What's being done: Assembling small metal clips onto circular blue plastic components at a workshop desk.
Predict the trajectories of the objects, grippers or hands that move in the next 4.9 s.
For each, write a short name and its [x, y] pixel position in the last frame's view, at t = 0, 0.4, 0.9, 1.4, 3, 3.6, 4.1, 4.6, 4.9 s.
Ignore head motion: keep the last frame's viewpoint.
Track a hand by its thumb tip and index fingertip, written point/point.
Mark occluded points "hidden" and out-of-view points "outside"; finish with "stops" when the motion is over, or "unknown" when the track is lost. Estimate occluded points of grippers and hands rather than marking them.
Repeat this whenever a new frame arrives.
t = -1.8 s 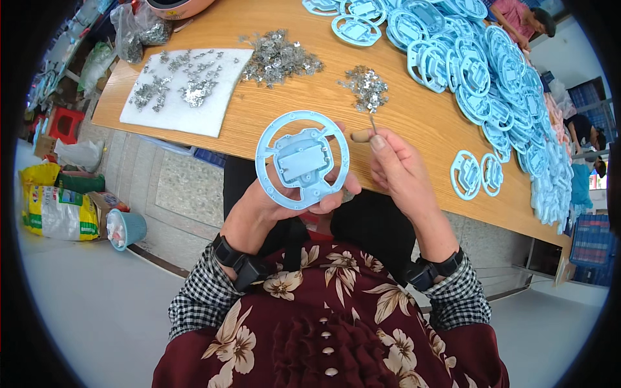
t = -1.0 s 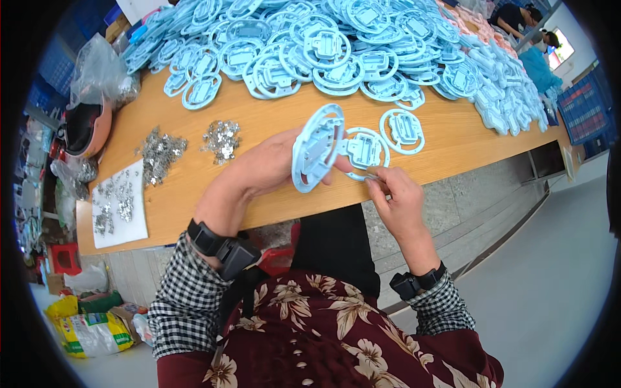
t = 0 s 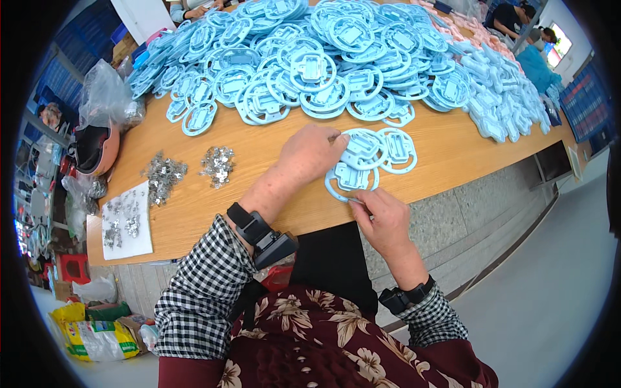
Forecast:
blue plastic wheel-shaped component: hidden hidden [333, 88] [333, 88] [317, 91] [302, 77] [171, 154] [173, 147] [174, 134]
blue plastic wheel-shaped component: hidden hidden hidden [252, 136] [252, 136] [252, 136] [252, 136] [217, 136] [219, 131]
thin metal pick tool: [356, 201] [356, 200] [359, 199] [360, 195] [364, 199] [361, 191] [314, 195] [219, 129] [220, 121]
left hand: [342, 138]/[335, 141] [347, 116]/[355, 106] [299, 97]/[302, 95] [295, 120]/[295, 98] [300, 111]/[316, 102] [282, 81]/[294, 70] [149, 152]/[158, 137] [157, 153]/[172, 141] [161, 144]/[176, 133]
right hand: [356, 204]/[359, 196] [357, 202]/[358, 195] [359, 199]/[360, 194] [361, 200]/[362, 194] [360, 200]/[360, 195] [362, 198]/[363, 193] [316, 199]/[313, 189] [225, 140]/[221, 127] [227, 130]/[229, 122]

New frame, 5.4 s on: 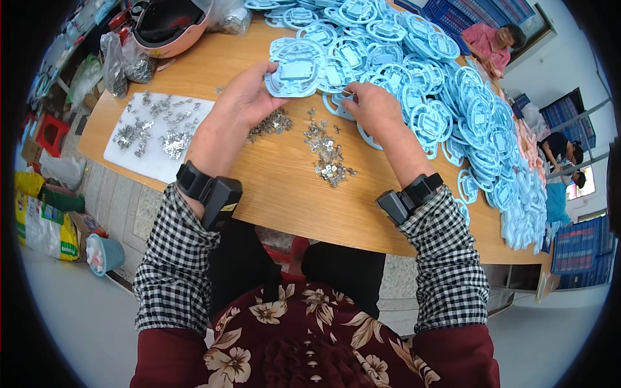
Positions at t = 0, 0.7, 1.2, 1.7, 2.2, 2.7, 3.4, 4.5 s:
blue plastic wheel-shaped component: [294, 69] [279, 135] [325, 192] [312, 194] stops
thin metal pick tool: [347, 94] [346, 111] [380, 186] [364, 179] [360, 200] hidden hidden hidden
left hand: [274, 64]/[286, 66] [252, 124]/[268, 118] [263, 172]/[264, 156] [290, 184]/[289, 176] [306, 200]/[296, 180] [286, 177]/[285, 170] [278, 167]/[279, 166] [282, 170]/[282, 169]
right hand: [346, 102]/[348, 95] [321, 128]/[320, 127] [355, 191]/[353, 188] [370, 196]/[369, 184] [366, 204]/[363, 200] [358, 208]/[358, 200] [357, 207]/[356, 201] [362, 207]/[361, 206]

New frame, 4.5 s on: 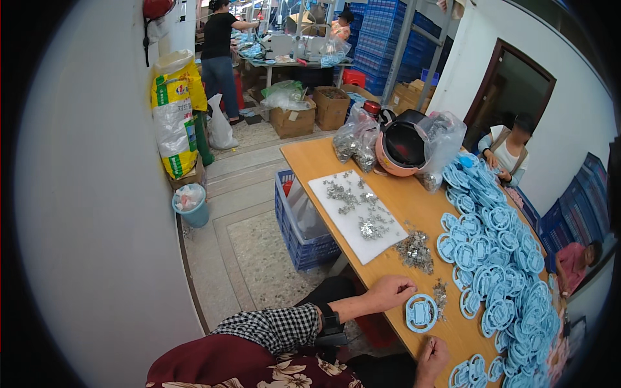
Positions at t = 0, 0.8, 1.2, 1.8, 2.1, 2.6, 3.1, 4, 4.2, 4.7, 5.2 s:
thin metal pick tool: hidden [461, 312] [452, 282] hidden hidden hidden hidden hidden hidden hidden hidden
large open cardboard box: hidden hidden hidden hidden hidden outside outside outside outside outside [271, 31]
left hand: [415, 291]/[413, 291] [407, 287]/[407, 290] [404, 303]/[407, 305] [291, 253]/[279, 271] [200, 218]/[207, 225] [193, 160]/[199, 161] [213, 136]/[217, 143] [245, 105]/[249, 110] [250, 99]/[252, 106] [260, 51]/[260, 73] [265, 52]/[265, 68]
right hand: [433, 342]/[431, 342] [459, 319]/[461, 317] [458, 289]/[460, 288] [371, 247]/[369, 247] [320, 185]/[322, 188] [289, 134]/[290, 138] [296, 102]/[297, 106] [294, 99]/[296, 102] [292, 99]/[294, 103] [328, 75]/[343, 86] [325, 61]/[336, 86]

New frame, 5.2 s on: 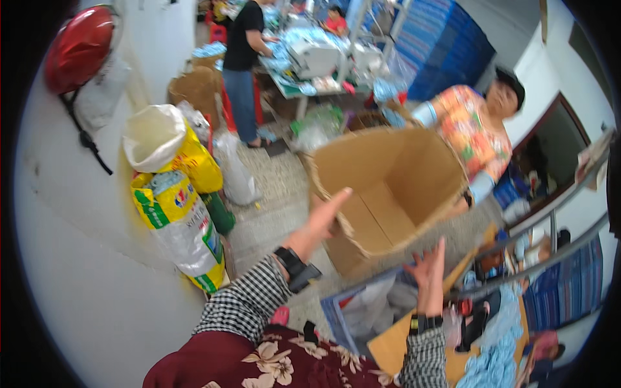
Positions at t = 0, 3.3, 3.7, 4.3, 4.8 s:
large open cardboard box: [383, 199] outside outside outside hidden
left hand: [347, 195]/[334, 197] [494, 372]/[490, 371] outside outside outside

